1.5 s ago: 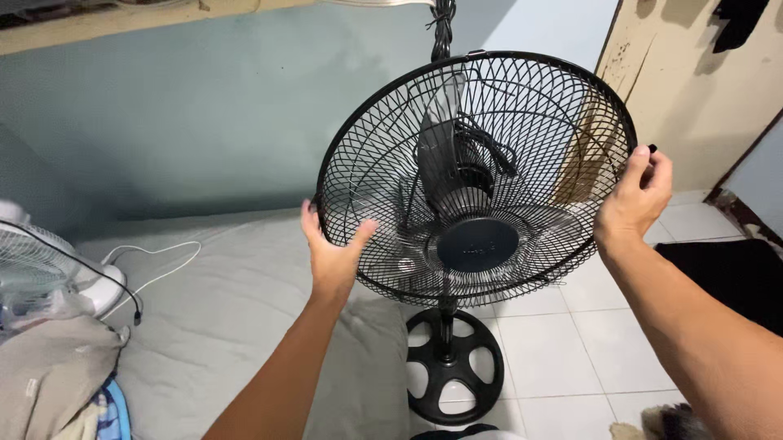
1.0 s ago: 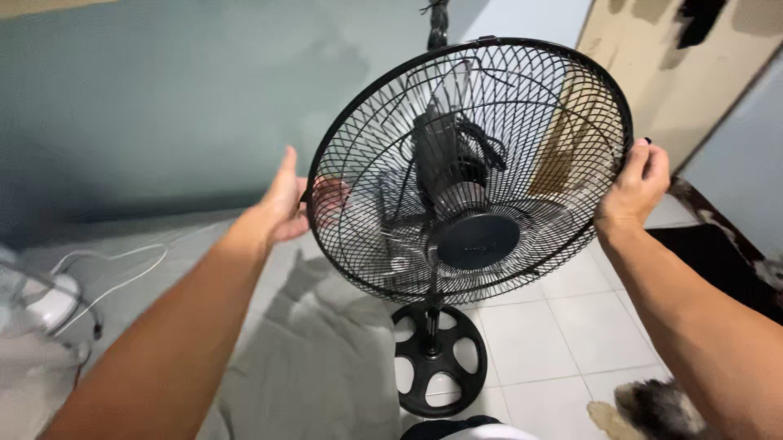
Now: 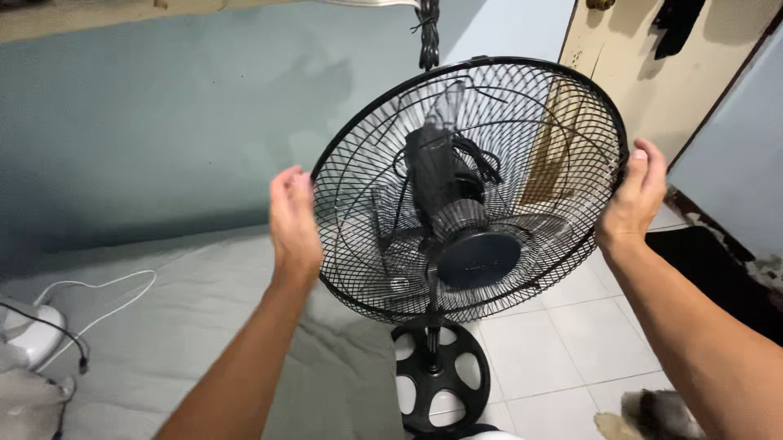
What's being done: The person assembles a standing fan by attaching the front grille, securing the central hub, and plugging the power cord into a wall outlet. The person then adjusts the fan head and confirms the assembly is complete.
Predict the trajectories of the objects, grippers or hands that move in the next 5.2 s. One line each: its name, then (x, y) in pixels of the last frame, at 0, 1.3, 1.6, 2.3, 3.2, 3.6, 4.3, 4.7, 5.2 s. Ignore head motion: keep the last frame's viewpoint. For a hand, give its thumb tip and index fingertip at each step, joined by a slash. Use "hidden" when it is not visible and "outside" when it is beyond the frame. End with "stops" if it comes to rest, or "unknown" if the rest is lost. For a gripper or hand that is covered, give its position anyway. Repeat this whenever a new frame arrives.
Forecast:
left hand: (305, 183)/(300, 171) (305, 253)/(309, 245) (335, 298)/(370, 303) (336, 308)/(361, 315) (323, 263)/(325, 260) (321, 265)/(325, 263) (351, 324)/(376, 321) (366, 315)/(374, 315) (349, 313)/(372, 330)
right hand: (641, 152)/(639, 140) (594, 239)/(562, 249) (575, 238)/(529, 250) (599, 254)/(545, 245) (593, 259)/(559, 266) (596, 257)/(562, 262) (615, 248)/(587, 238) (603, 247)/(577, 238) (607, 249)/(580, 249)

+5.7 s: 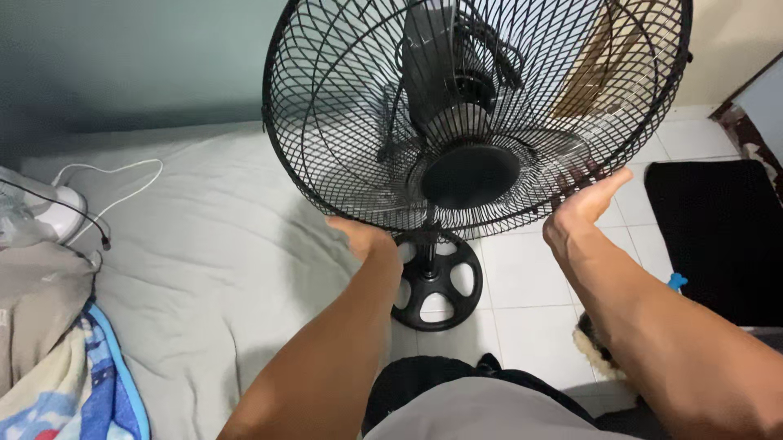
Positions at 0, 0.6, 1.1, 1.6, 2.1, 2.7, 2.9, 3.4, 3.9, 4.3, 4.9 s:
left hand: (325, 218)/(367, 227) (342, 235)/(364, 229) (335, 222)/(367, 216) (352, 219)/(369, 224) (333, 224)/(356, 259) (336, 226)/(355, 246) (320, 221)/(335, 222) (263, 95)/(274, 77) (259, 110)/(281, 115) (252, 103)/(281, 98) (262, 102)/(295, 105)
right hand: (632, 172)/(603, 170) (638, 168)/(606, 167) (645, 172)/(609, 165) (637, 165)/(572, 154) (636, 166)/(573, 176) (631, 167)/(568, 176) (637, 175)/(578, 161) (634, 167)/(580, 183) (705, 119)/(668, 107) (702, 36)/(676, 33) outside

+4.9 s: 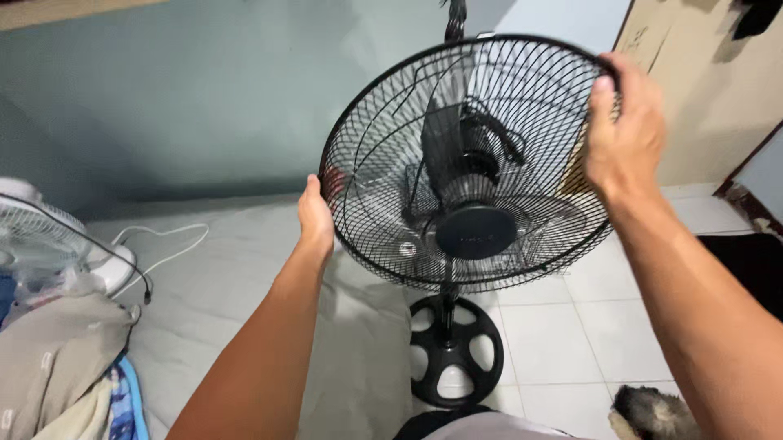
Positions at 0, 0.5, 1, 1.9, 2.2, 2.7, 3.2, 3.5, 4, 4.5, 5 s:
black standing fan: (470, 191) (469, 186) (470, 192) (468, 195) (468, 198) (469, 198) (467, 197) (467, 201) (454, 208) (452, 208) (470, 191)
black power cord with plug: (503, 134) (503, 134) (503, 134) (503, 134) (503, 134) (503, 134) (503, 134) (503, 134) (487, 130) (499, 110) (521, 62)
left hand: (309, 176)/(333, 179) (315, 178)/(334, 181) (313, 186)/(353, 198) (317, 202)/(318, 192) (315, 202)/(316, 195) (314, 205)/(317, 190) (309, 202)/(314, 198) (328, 142)/(310, 130) (326, 139)/(342, 143) (329, 140)/(343, 142) (467, 45)/(442, 52)
right hand: (605, 84)/(611, 55) (600, 81)/(613, 65) (600, 91)/(619, 80) (619, 97)/(622, 86) (626, 108)/(622, 111) (643, 118)/(635, 117) (648, 142)/(642, 129) (606, 64)/(592, 80) (441, 91)/(436, 104) (461, 78)/(459, 80) (484, 3)/(506, 30)

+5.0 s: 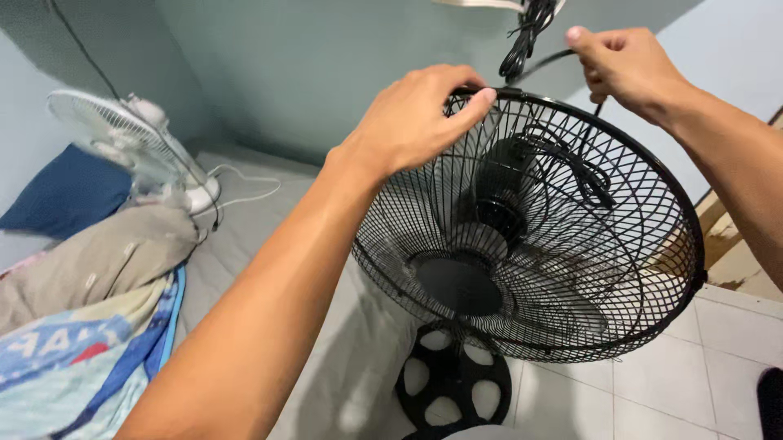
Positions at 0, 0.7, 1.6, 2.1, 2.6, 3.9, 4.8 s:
black power cord with plug: (592, 117) (643, 68) (635, 29) (589, 36) (566, 36) (524, 56) (519, 72)
left hand: (490, 94)/(476, 91) (595, 76)/(529, 98) (607, 110)/(535, 112) (617, 113)/(550, 118) (589, 74)/(557, 98) outside outside
right hand: (571, 36)/(592, 73) outside outside outside outside outside outside

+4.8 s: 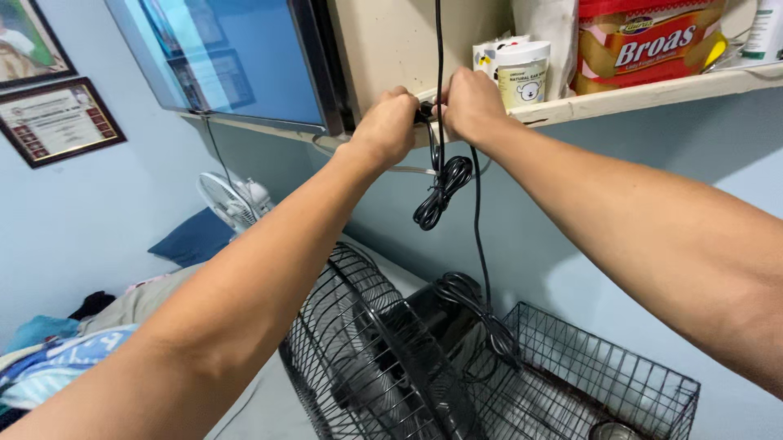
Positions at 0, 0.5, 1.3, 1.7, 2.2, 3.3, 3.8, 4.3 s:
black standing fan: (385, 361) (385, 361) (384, 401) (377, 414) (371, 421) (388, 418) (386, 430) (380, 416)
black power cord with plug: (477, 220) (427, 399) stops
left hand: (403, 126)/(414, 117) (384, 227)/(369, 237) (334, 321)/(339, 312) (311, 328)/(321, 318) (299, 348)/(314, 335) (401, 365)/(379, 339) (408, 358)/(385, 344) (396, 332)/(381, 331)
right hand: (439, 110)/(442, 103) (469, 248)/(465, 255) (449, 299)/(453, 293) (487, 292)/(474, 301) (493, 317)/(490, 324) (475, 312)/(470, 311) (480, 318)/(476, 307) (505, 314)/(498, 316)

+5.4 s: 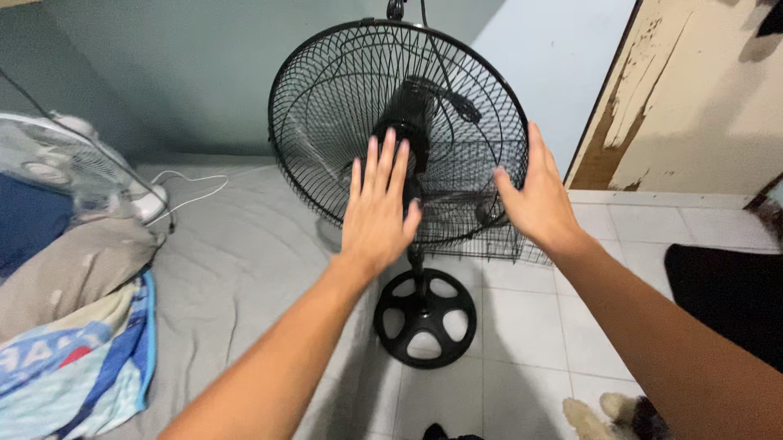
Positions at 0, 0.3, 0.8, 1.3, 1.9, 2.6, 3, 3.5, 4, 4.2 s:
left hand: (415, 204)/(401, 142) (379, 410)/(369, 390) (341, 428)/(340, 431) (363, 316)/(379, 321) (348, 253)/(359, 271) (364, 235)/(372, 225) (322, 197)/(330, 255) (298, 170)/(311, 228) (295, 168)/(308, 227) (315, 177)/(318, 230)
right hand: (498, 169)/(540, 126) (494, 300)/(508, 284) (513, 383)/(506, 382) (448, 321)/(441, 331) (395, 234)/(398, 266) (444, 202)/(431, 222) (492, 154)/(489, 220) (468, 156)/(470, 222) (466, 156)/(469, 223) (453, 174)/(470, 224)

